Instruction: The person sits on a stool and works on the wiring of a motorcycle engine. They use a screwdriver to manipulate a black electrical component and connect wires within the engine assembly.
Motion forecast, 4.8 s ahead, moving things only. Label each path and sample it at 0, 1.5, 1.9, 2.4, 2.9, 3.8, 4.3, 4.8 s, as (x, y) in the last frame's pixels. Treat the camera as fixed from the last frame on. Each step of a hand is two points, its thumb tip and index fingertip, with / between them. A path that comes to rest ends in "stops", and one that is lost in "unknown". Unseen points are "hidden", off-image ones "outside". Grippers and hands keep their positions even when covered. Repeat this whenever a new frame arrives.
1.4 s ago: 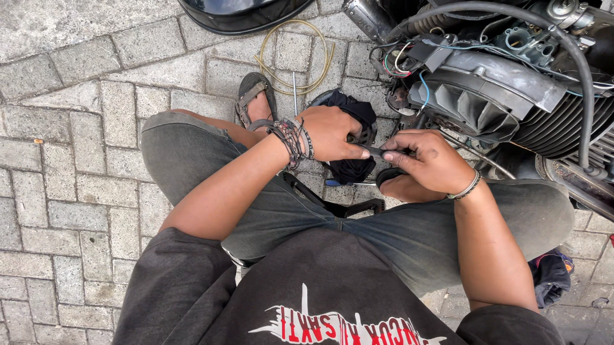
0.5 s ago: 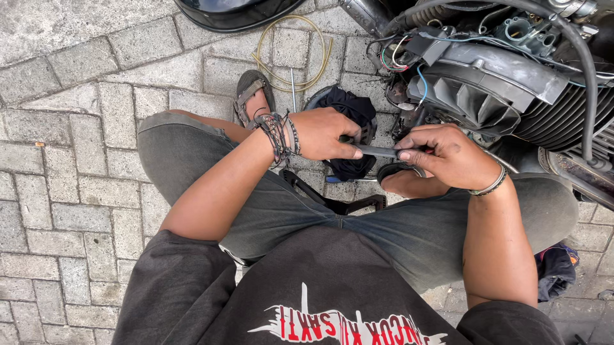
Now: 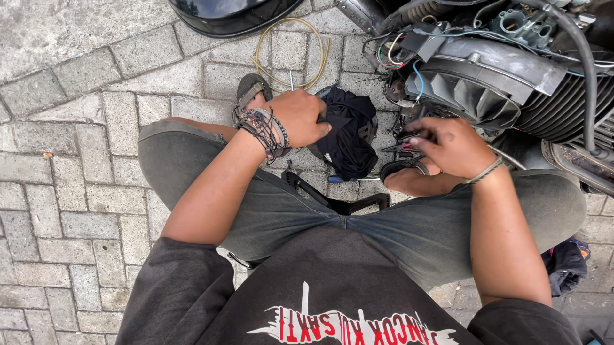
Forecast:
dark gray rubber wire sleeve: (395, 149) (358, 155) (352, 152) (354, 146) (355, 143) (353, 125) stops
green-handled screwdriver: (321, 117) (344, 144) (344, 146) (339, 139) (337, 135) (317, 109) (323, 110) hidden
left hand: (328, 125)/(318, 126) (372, 163)/(332, 155) (364, 165)/(336, 154) (353, 154)/(347, 140) (352, 148)/(345, 136) (327, 116)/(324, 107) (331, 111)/(331, 113) (343, 127)/(333, 136)
right hand: (414, 142)/(410, 131) (349, 155)/(358, 142) (353, 154)/(352, 150) (350, 152)/(354, 146) (354, 150)/(353, 147) (380, 128)/(367, 119) (378, 125)/(376, 125) (344, 139)/(345, 112)

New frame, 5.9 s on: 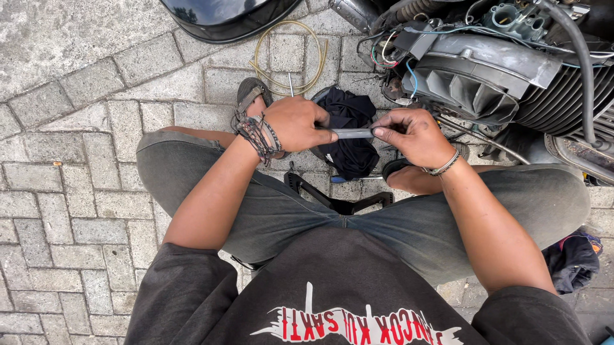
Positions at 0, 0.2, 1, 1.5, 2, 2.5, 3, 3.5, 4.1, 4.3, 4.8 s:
dark gray rubber wire sleeve: (353, 133) (352, 130) (360, 118) (366, 119) (362, 161) (379, 80) hidden hidden hidden hidden hidden
left hand: (335, 135)/(331, 134) (333, 127)/(333, 128) (356, 119)/(339, 120) (358, 118)/(342, 127) (342, 118)/(334, 99) (375, 76)/(384, 45) (378, 58)/(386, 46) (380, 53)/(371, 52) (377, 59)/(384, 50) (373, 57)/(386, 51) (374, 48)/(350, 73)
right hand: (373, 130)/(373, 130) (374, 127)/(372, 127) (347, 132)/(347, 101) (362, 121)/(360, 119) (357, 163)/(352, 158) (376, 85)/(388, 62) (380, 73)/(378, 61) (393, 63)/(390, 65) (377, 74)/(388, 76) (370, 72)/(380, 79) (382, 67)/(383, 61)

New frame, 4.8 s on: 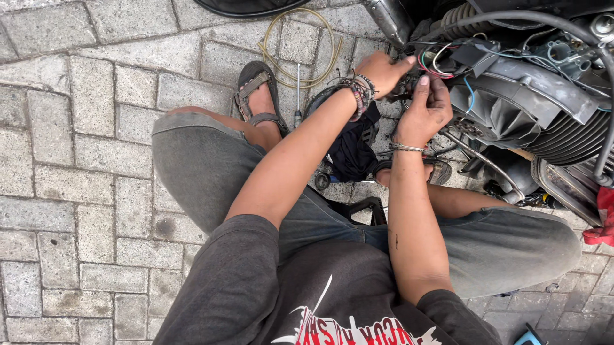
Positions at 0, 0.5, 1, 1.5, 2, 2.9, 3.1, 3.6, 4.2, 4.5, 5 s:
dark gray rubber wire sleeve: hidden hidden (404, 54) (401, 58) (404, 69) (405, 64) (401, 60) stops
left hand: (416, 58)/(385, 78) (414, 43)/(401, 70) (404, 33)/(402, 54) (407, 43)/(402, 66) (406, 52)/(410, 63) (403, 53)/(398, 44) (403, 72)/(395, 57) (400, 61)/(399, 48) (401, 48)/(411, 32) (399, 47)/(401, 48) (404, 61)/(400, 48)
right hand: (427, 79)/(427, 72) (437, 70)/(422, 93) (438, 69)/(423, 89) (433, 70)/(419, 81) (400, 73)/(399, 81) (415, 71)/(408, 76) (414, 70)/(406, 73) (415, 70)/(406, 74) (397, 71)/(402, 70) (399, 72)/(403, 72) (404, 71)/(404, 73)

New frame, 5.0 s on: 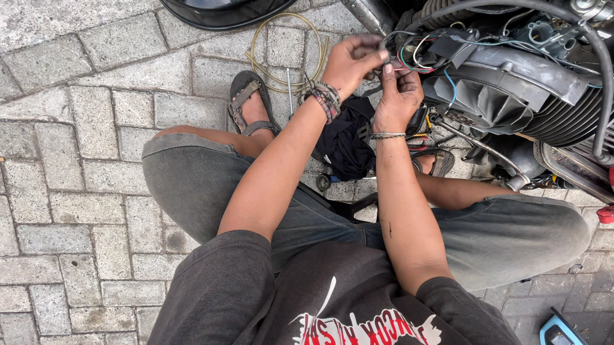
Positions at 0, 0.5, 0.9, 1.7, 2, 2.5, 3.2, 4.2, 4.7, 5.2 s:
bunch of colored engine wires: (412, 56) (413, 57) (414, 57) (420, 57) (420, 64) (417, 59) (417, 55) (428, 59) (415, 53) (415, 53)
left hand: (389, 56)/(384, 43) (389, 44)/(389, 39) (409, 29)/(404, 30) (408, 44)/(418, 35) (424, 33)/(412, 30) (434, 24)/(410, 36) (393, 51)/(390, 50) (408, 54)/(421, 44) (391, 44)/(394, 33) (377, 56)/(380, 51)
right hand: (390, 66)/(390, 67) (392, 71)/(390, 77) (393, 73)/(390, 79) (392, 74)/(391, 84) (390, 82)/(392, 85) (392, 73)/(389, 79) (411, 76)/(410, 72) (424, 63)/(415, 67) (402, 74)/(421, 66) (383, 75)/(409, 68)

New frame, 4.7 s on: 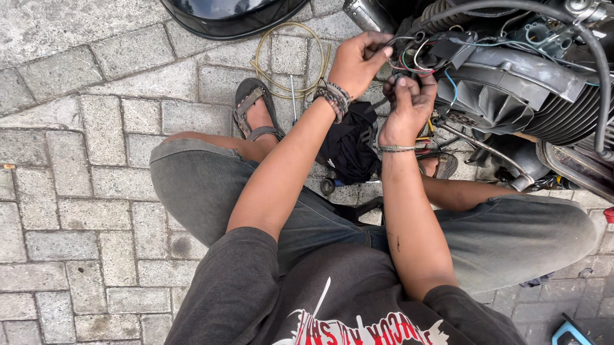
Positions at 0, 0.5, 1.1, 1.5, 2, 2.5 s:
dark gray rubber wire sleeve: hidden hidden hidden hidden (376, 77) (382, 65)
left hand: (391, 50)/(393, 39) (377, 61)/(380, 56) (375, 70)/(373, 68) (372, 66)/(374, 62) (376, 67)/(372, 64) (383, 48)/(390, 25)
right hand: (402, 79)/(420, 71) (384, 80)/(409, 73) (374, 77)/(400, 69) (376, 78)/(386, 65) (376, 89)/(392, 76) (377, 73)/(384, 71)

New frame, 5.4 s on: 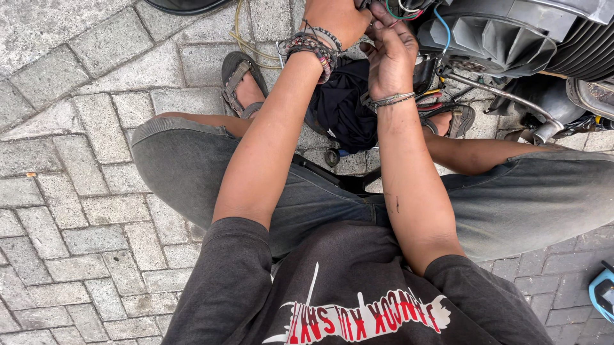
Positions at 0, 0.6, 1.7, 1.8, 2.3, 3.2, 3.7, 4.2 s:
dark gray rubber wire sleeve: hidden hidden (378, 14) (380, 13) (379, 12) (376, 11) (377, 9) (367, 26)
bunch of colored engine wires: (403, 9) outside outside outside outside outside stops
left hand: (364, 8)/(350, 10) (362, 13)/(362, 7) (368, 7)/(365, 6) (365, 5)/(365, 6) (363, 10)/(367, 3) (365, 5)/outside outside (360, 0)/outside
right hand: (378, 26)/(375, 7) (377, 18)/(390, 12) (392, 24)/(394, 6) (399, 24)/(394, 7) (380, 32)/(386, 13) (384, 8)/(377, 13) (373, 17)/(374, 25) (359, 36)/(360, 42)

